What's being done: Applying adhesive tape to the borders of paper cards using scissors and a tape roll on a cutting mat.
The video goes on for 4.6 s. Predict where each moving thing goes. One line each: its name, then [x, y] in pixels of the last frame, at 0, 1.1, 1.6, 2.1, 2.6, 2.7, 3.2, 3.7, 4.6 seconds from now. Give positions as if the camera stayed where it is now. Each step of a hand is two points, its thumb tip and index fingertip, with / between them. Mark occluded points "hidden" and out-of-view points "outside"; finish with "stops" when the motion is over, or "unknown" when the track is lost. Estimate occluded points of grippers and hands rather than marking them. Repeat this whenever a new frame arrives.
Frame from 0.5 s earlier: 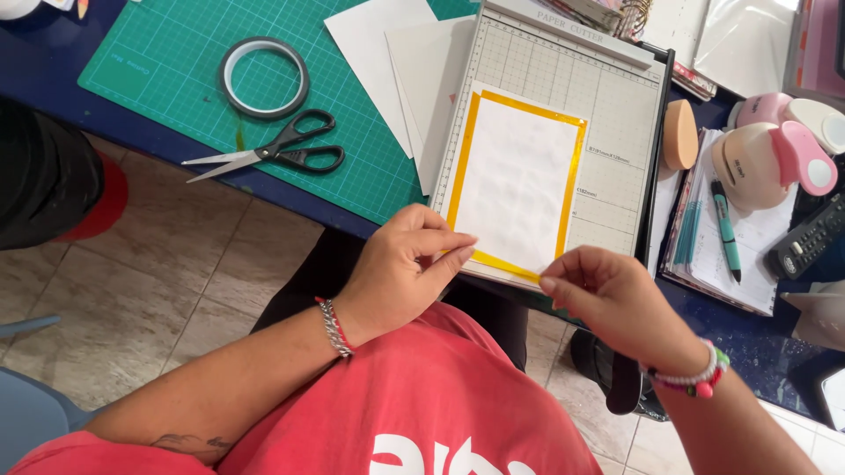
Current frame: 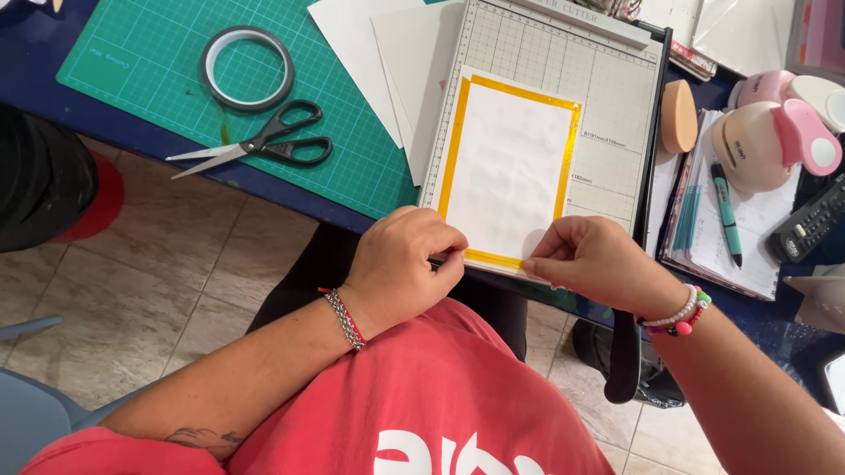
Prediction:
white card with yellow tape border: [508, 173] [528, 178] [413, 206] outside outside outside stops
off-white cardboard sheet: [416, 79] [416, 79] [416, 79] [416, 79] [416, 79] [416, 79] [402, 95] [396, 108] [412, 56]
white paper sheet: [351, 50] [351, 50] [351, 50] [351, 50] [351, 50] [351, 50] [380, 6] [368, 5] [390, 7]
pink card with black crown print: hidden hidden hidden hidden hidden hidden hidden [409, 102] [364, 106]
left hand: [459, 246]/[460, 252] [428, 274]/[456, 245] [433, 236]/[408, 165] outside outside outside [377, 34]/outside [355, 14]/outside [384, 84]/[363, 16]
right hand: [532, 270]/[536, 267] [551, 275]/[569, 269] [494, 336]/[494, 270] [466, 242]/[449, 185] [363, 166]/[392, 119] [350, 167]/[383, 116] [342, 185]/[345, 125] [340, 211]/[384, 119] [307, 200]/[296, 122]

